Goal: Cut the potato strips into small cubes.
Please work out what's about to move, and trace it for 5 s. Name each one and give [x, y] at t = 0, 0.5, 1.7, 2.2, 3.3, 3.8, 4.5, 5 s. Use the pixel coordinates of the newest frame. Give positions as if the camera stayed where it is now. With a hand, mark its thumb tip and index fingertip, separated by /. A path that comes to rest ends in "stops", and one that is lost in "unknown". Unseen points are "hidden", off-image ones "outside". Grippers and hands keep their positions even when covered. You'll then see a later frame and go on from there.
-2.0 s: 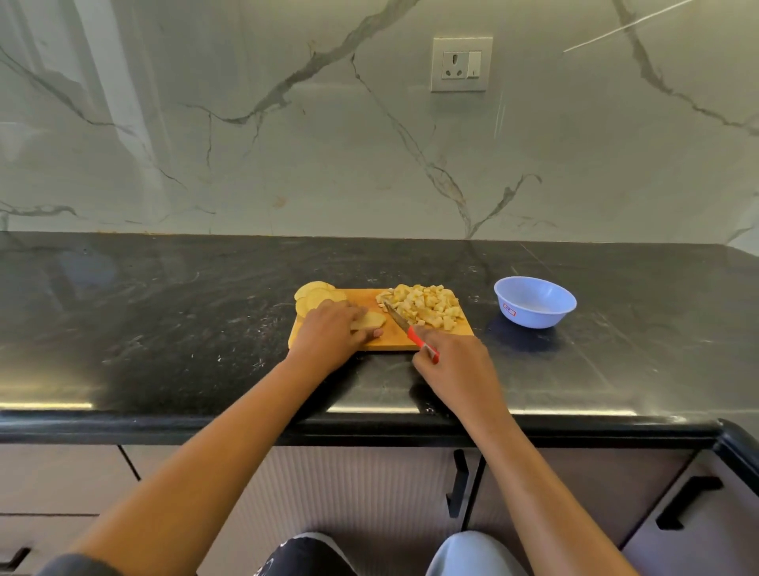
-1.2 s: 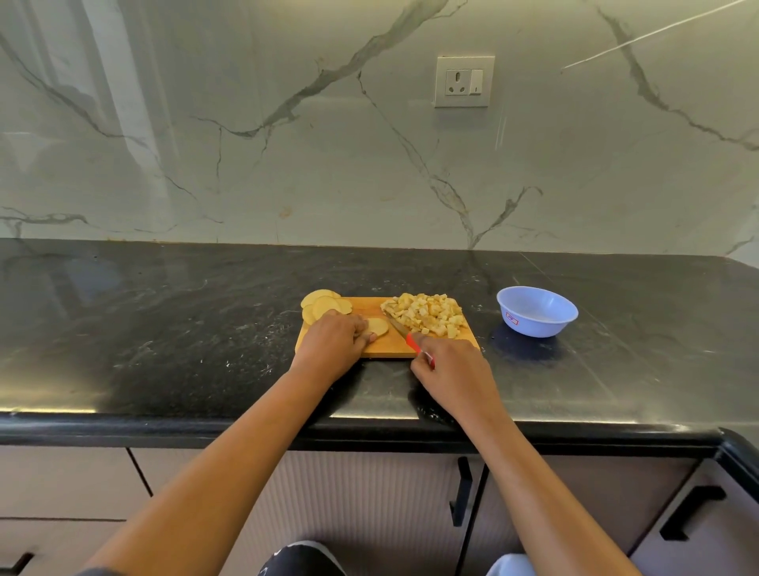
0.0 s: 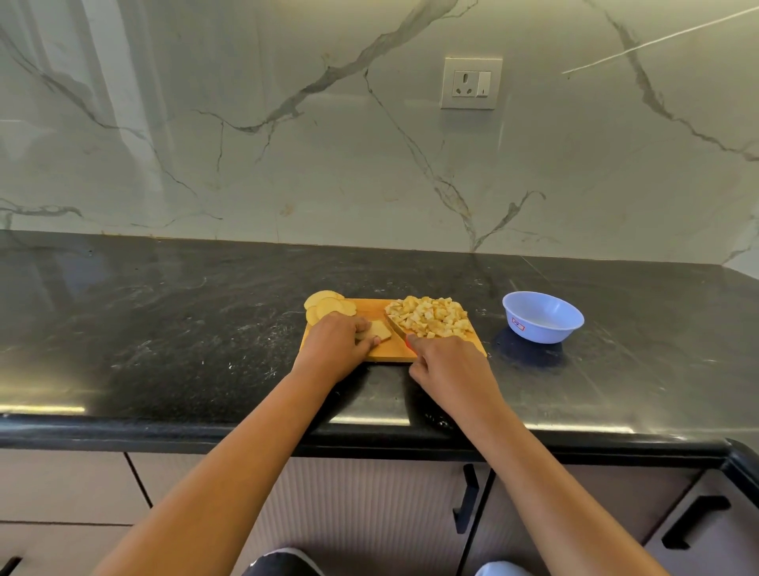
small knife with red handle: [406, 340] [395, 337] [407, 342] [390, 339] [393, 353] [385, 338] [380, 351] [373, 343]
potato slice cut into strips: [376, 330] [374, 330] [371, 332] [370, 331] [370, 333] [366, 331] [363, 332] [356, 334]
left hand: [377, 333]/[367, 319] [376, 329]/[367, 317] [373, 332]/[362, 326] [372, 330]/[362, 330] [372, 332]/[364, 333] [364, 331]/[360, 324] [367, 331]/[361, 327] [360, 329]/[354, 323]
right hand: [413, 346]/[400, 317] [398, 340]/[387, 321] [415, 350]/[400, 327] [394, 342]/[383, 324] [397, 355]/[386, 337] [384, 341]/[375, 311] [383, 361]/[375, 333] [375, 345]/[366, 315]

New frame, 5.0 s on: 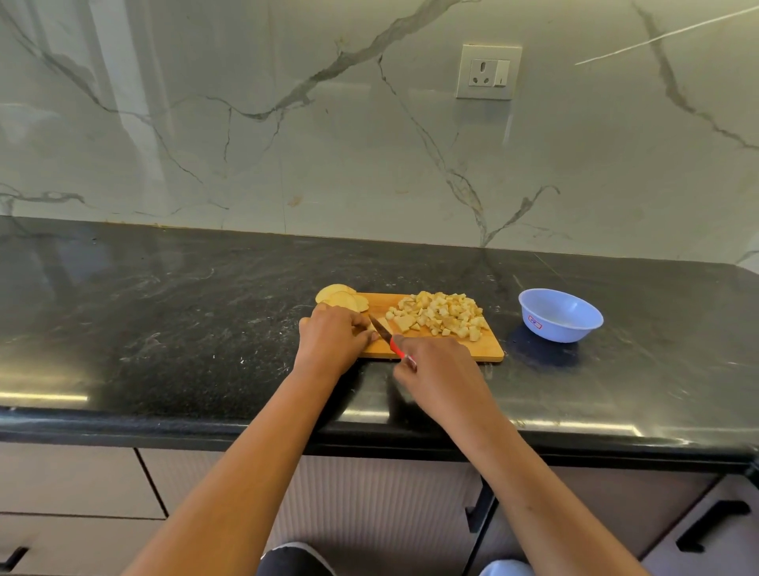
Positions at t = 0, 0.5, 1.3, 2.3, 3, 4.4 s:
small knife with red handle: [391, 341] [391, 347] [465, 316] [480, 314] [480, 316] [466, 314]
potato slice cut into strips: [370, 330] [378, 328] [408, 314] [410, 312] [414, 318] hidden
left hand: [375, 325]/[368, 319] [376, 323]/[370, 319] [403, 307]/[404, 298] [400, 301]/[407, 297] [419, 316]/[416, 308] [383, 290]/[383, 279]
right hand: [393, 343]/[384, 312] [395, 355]/[385, 325] [484, 352]/[473, 321] [488, 335]/[481, 302] [487, 336]/[481, 303] [487, 342]/[477, 315]

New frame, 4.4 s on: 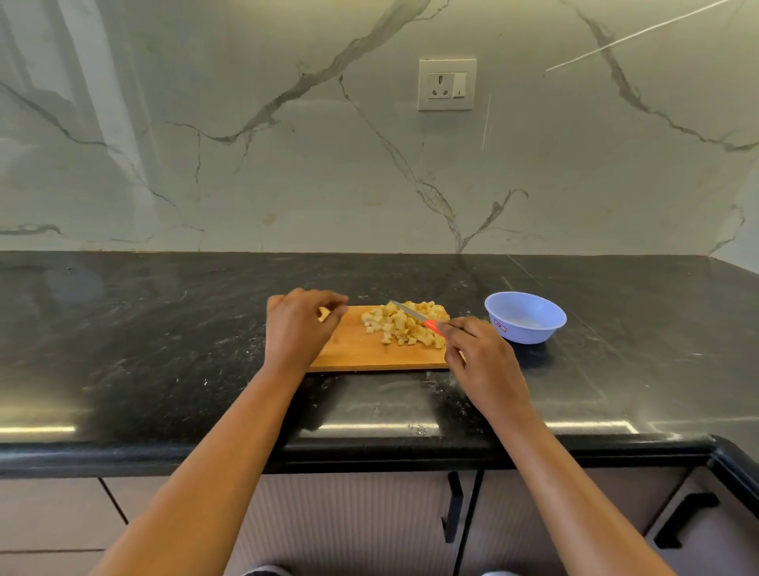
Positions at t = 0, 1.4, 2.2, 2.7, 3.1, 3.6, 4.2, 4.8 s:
small knife with red handle: [427, 322] [391, 314] [403, 316] [384, 328] [380, 327] [384, 350] [372, 332] [371, 326]
round potato slice: [324, 314] [295, 321] [345, 341] [353, 336] stops
left hand: [344, 303]/[344, 292] [297, 308]/[295, 294] [347, 336]/[333, 317] [352, 341]/[349, 327] stops
right hand: [449, 348]/[437, 322] [410, 333]/[402, 311] [418, 333]/[409, 296] [397, 329]/[382, 314] [393, 324]/[381, 319] [395, 356]/[387, 356] [383, 331]/[371, 332] [378, 326]/[373, 330]

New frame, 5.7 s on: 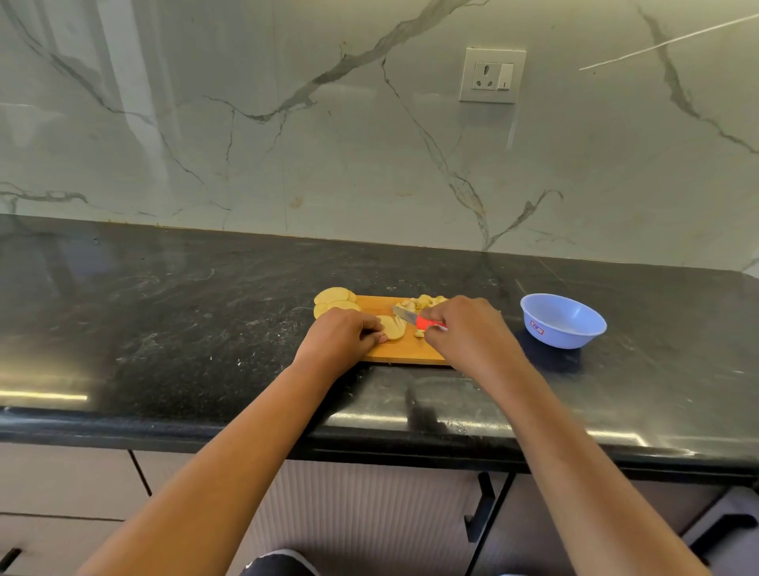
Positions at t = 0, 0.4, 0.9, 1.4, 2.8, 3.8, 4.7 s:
small knife with red handle: [419, 321] [399, 328] [434, 354] [399, 329] [396, 351] [469, 322] [467, 324]
left hand: [383, 334]/[382, 325] [384, 331]/[380, 322] [385, 333]/[378, 320] [380, 328]/[375, 318] [379, 325]/[370, 314] [418, 351]/[407, 318] [427, 328]/[392, 329]
right hand: [433, 325]/[416, 320] [406, 326]/[400, 327] [446, 360]/[424, 337] [404, 331]/[397, 324] [401, 359]/[395, 348] [477, 334]/[477, 310] [475, 337]/[474, 310]

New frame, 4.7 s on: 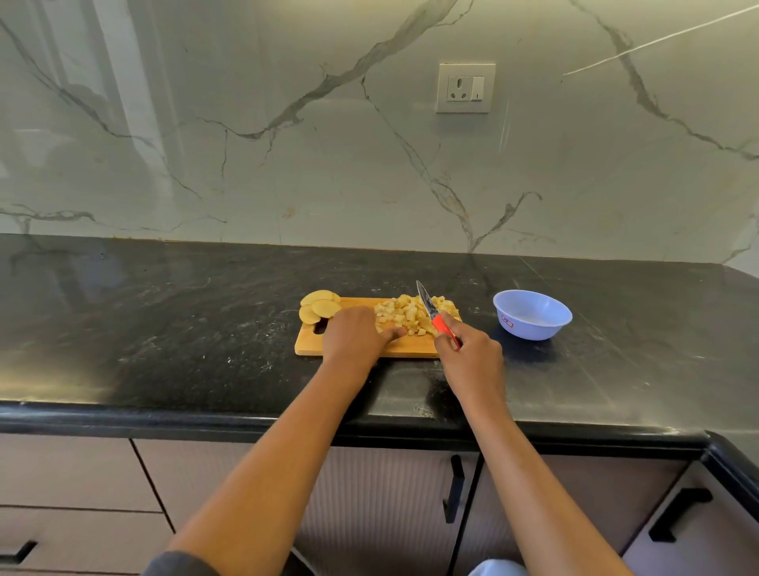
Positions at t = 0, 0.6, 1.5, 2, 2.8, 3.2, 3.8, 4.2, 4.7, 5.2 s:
small knife with red handle: [436, 318] [437, 317] [410, 328] [403, 341] [399, 333] [390, 335] [388, 336] [395, 330] [377, 334] [390, 334]
left hand: [403, 324]/[372, 327] [366, 337]/[381, 318] [379, 329]/[368, 311] [366, 329]/[367, 316] [370, 331]/[367, 313] [372, 329]/[368, 317] [371, 332]/[365, 317] [366, 332]/[360, 315] [367, 331]/[363, 318] [362, 332]/[354, 315]
right hand: [443, 329]/[443, 306] [444, 330]/[442, 305] [420, 338]/[412, 312] [410, 345]/[400, 320] [403, 333]/[396, 309] [396, 337]/[392, 332] [393, 341]/[386, 323] [399, 331]/[390, 309] [378, 336]/[377, 335] [394, 339]/[389, 321]

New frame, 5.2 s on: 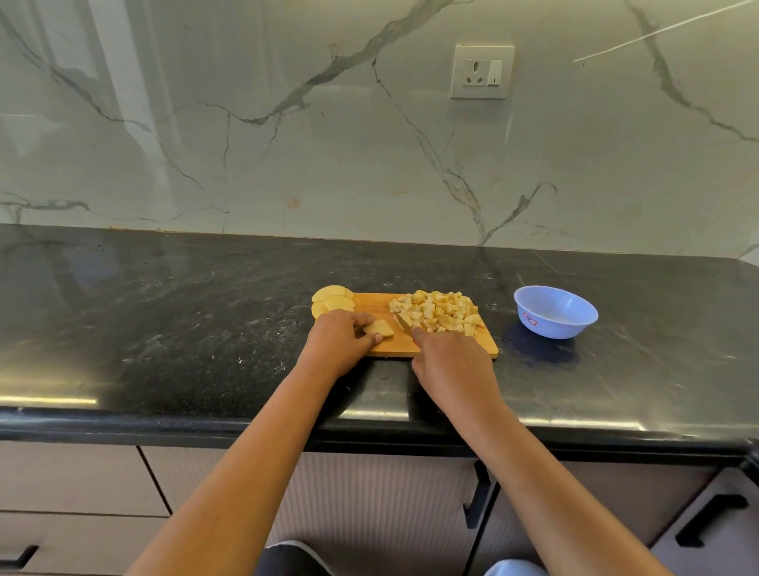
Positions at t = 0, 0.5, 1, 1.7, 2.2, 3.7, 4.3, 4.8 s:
small knife with red handle: [410, 333] [399, 338] [395, 346] [399, 333] [389, 338] [373, 333] [428, 326] [457, 317]
round potato slice: [377, 329] [375, 328] [376, 329] [372, 327] [370, 329] [369, 327] [394, 321] [405, 318]
left hand: [379, 330]/[370, 312] [378, 328]/[370, 312] [379, 327]/[370, 313] [373, 322]/[364, 305] [374, 323]/[366, 314] [366, 325]/[363, 321] [387, 316]/[381, 308] [427, 329]/[413, 305]
right hand: [416, 339]/[409, 319] [400, 338]/[393, 326] [400, 359]/[393, 321] [402, 337]/[393, 315] [390, 341]/[381, 325] [378, 340]/[373, 328] [446, 371]/[432, 338] [468, 328]/[459, 305]

